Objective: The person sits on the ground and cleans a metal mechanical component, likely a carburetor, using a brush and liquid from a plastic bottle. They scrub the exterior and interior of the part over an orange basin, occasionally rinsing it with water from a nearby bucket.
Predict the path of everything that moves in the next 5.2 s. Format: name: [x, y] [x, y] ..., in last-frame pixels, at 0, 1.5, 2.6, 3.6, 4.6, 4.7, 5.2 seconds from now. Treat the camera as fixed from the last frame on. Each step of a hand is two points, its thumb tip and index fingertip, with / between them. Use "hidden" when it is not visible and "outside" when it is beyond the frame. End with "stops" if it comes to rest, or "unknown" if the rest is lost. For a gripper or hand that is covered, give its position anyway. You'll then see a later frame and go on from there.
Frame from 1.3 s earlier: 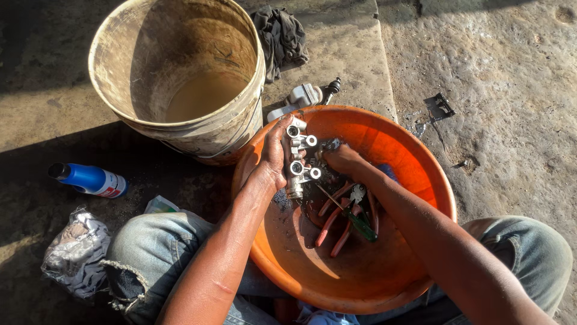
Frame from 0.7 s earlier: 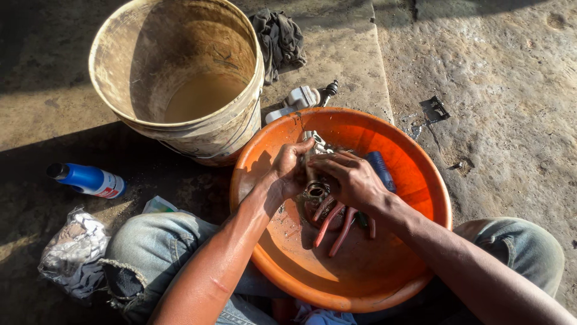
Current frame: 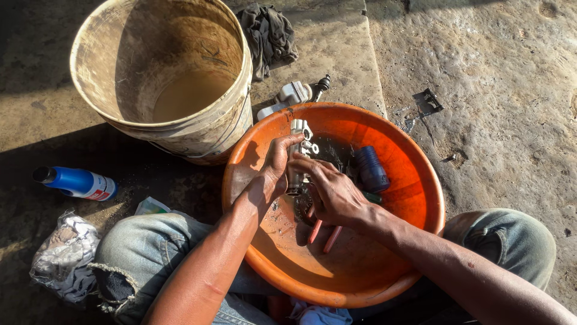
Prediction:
silver metal cylinder body with ports: [298, 155] [295, 165] [294, 154] [287, 148] [300, 156] stops
small dark scrubbing pad: hidden hidden [315, 172] [329, 166] [314, 153] [315, 151] [320, 148]
left hand: [299, 135]/[309, 138] [300, 137]/[302, 142] [292, 137]/[293, 137] [290, 119]/[296, 125] [304, 145]/[316, 148] stops
right hand: [309, 189]/[292, 163] [305, 190]/[286, 179] [314, 171]/[317, 169] [326, 177]/[330, 167] [314, 162]/[313, 152] [313, 161]/[314, 151] [314, 160]/[316, 147]

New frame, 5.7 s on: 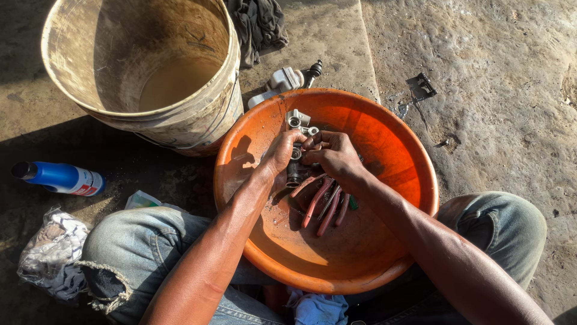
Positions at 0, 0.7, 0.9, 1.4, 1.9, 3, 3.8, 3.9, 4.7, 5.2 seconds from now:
silver metal cylinder body with ports: [297, 149] [284, 147] [284, 144] [289, 151] [302, 158] [290, 151] [282, 138] [282, 137] [284, 139] [282, 131]
small dark scrubbing pad: [312, 144] [316, 133] [318, 143] [323, 130] [313, 154] [341, 140] [328, 162] [328, 150] [309, 146] [301, 150]
left hand: [304, 136]/[311, 146] [290, 132]/[291, 132] [286, 134]/[287, 132] [288, 133]/[294, 134] [312, 136]/[323, 143] [301, 151]/[298, 144] [291, 125]/[289, 129] [291, 125]/[289, 129] [293, 124]/[291, 129] [292, 124]/[277, 126]
right hand: [305, 157]/[306, 151] [316, 143]/[314, 139] [321, 161]/[322, 153] [310, 121]/[307, 127] [306, 166]/[298, 155] [341, 147]/[336, 137] [333, 161]/[330, 153] [333, 162]/[327, 150] [304, 144]/[309, 146] [292, 156]/[297, 148]

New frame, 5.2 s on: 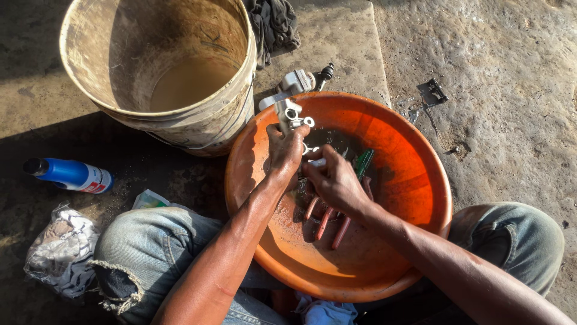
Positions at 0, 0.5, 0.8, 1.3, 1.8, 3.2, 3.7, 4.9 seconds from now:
silver metal cylinder body with ports: [295, 135] [294, 135] [296, 140] [305, 154] [306, 151] [302, 148] [305, 134] [310, 150]
small dark scrubbing pad: [315, 155] [317, 157] [318, 158] [325, 157] [318, 164] [336, 158] [341, 139] hidden
left hand: [305, 129]/[289, 131] [302, 121]/[287, 126] [301, 124]/[301, 131] [321, 140]/[326, 148] [319, 145]/[324, 151] [307, 123]/[306, 131] [297, 119]/[310, 128] [307, 125]/[316, 134]
right hand: [306, 161]/[310, 153] [306, 163]/[304, 158] [317, 155]/[316, 147] [325, 165]/[313, 152] [319, 166]/[313, 155] [342, 165]/[336, 153] [341, 139]/[339, 133] [328, 173]/[315, 162]

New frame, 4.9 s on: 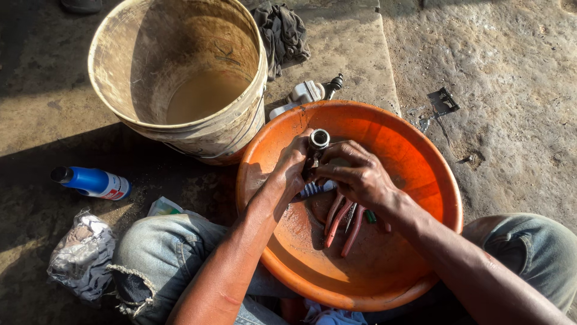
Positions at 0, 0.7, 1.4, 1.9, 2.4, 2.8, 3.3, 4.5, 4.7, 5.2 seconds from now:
silver metal cylinder body with ports: [316, 152] [314, 145] [311, 143] [316, 143] [317, 136] [313, 143] [315, 141] [313, 144] [318, 147] [322, 142]
left hand: [313, 127]/[321, 136] [311, 123]/[315, 132] [311, 122]/[313, 135] [310, 114]/[318, 137] [302, 104]/[316, 133] [315, 116]/[317, 136] [318, 115]/[322, 136] [315, 109]/[318, 140] [321, 117]/[325, 144] [326, 155]/[312, 138]
right hand: [332, 175]/[320, 163] [333, 160]/[321, 148] [332, 154]/[328, 141] [352, 168]/[345, 163] [347, 169]/[340, 164] [333, 143]/[333, 140] [327, 148]/[326, 139] [328, 141]/[342, 118] [332, 147]/[339, 123] [337, 139]/[337, 124]

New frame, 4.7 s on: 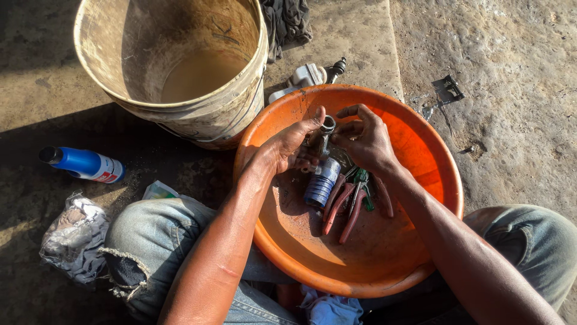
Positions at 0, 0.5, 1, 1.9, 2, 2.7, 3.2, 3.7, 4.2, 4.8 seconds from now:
silver metal cylinder body with ports: [320, 140] [324, 134] [311, 152] [315, 158] [313, 157] [299, 136] [306, 144] [306, 153] [306, 153] [304, 144]
small dark scrubbing pad: hidden hidden [346, 153] [336, 148] [341, 150] [376, 164] [360, 156] [337, 125] [333, 144] [353, 141]
left hand: [324, 109]/[327, 137] [327, 148]/[313, 131] [323, 159]/[311, 135] [312, 161]/[312, 150] [314, 163]/[318, 151] [306, 143]/[302, 124] [312, 151]/[314, 132] [317, 162]/[322, 146] [300, 155]/[315, 138] [313, 149]/[322, 130]
right hand: [334, 140]/[341, 115] [339, 132]/[340, 117] [350, 155]/[348, 144] [337, 153]/[329, 147] [338, 153]/[328, 148] [370, 123]/[353, 114] [360, 168]/[358, 159] [334, 122]/[331, 133] [333, 144]/[325, 132] [353, 141]/[348, 132]

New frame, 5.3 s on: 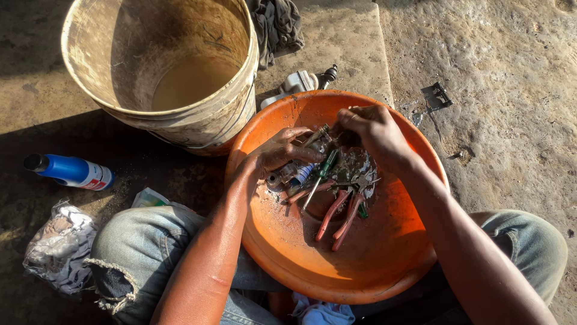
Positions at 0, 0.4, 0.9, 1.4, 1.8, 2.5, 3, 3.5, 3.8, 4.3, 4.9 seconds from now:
silver metal cylinder body with ports: [301, 156] [297, 169] [300, 165] [308, 156] [300, 164] [297, 168] [308, 152] [287, 147] [296, 151] [301, 156] [309, 170]
small dark scrubbing pad: [345, 134] [334, 156] [334, 151] [347, 154] [328, 157] [328, 168] [354, 145] [338, 157] [352, 161] [344, 146] [353, 143]
red-handled pliers: [344, 208] [344, 208] [344, 208] [344, 208] [344, 208] [344, 208] [344, 208] [344, 208] [344, 208] [331, 200] [330, 202]
left hand: [318, 160]/[324, 142] [320, 172]/[329, 162] [323, 173]/[328, 160] [317, 163]/[323, 154] [317, 162]/[321, 158] [312, 180]/[321, 170] [317, 167]/[319, 142] [309, 143]/[306, 119] [316, 154]/[306, 142] [319, 169]/[316, 151] [319, 183]/[318, 163]
right hand: [343, 119]/[340, 130] [335, 161]/[322, 150] [342, 157]/[322, 142] [342, 136]/[342, 147] [322, 148]/[319, 134] [330, 150]/[329, 149] [354, 146]/[349, 134] [336, 172]/[336, 154] [348, 178]/[354, 160] [342, 157]/[348, 135] [351, 156]/[359, 150]

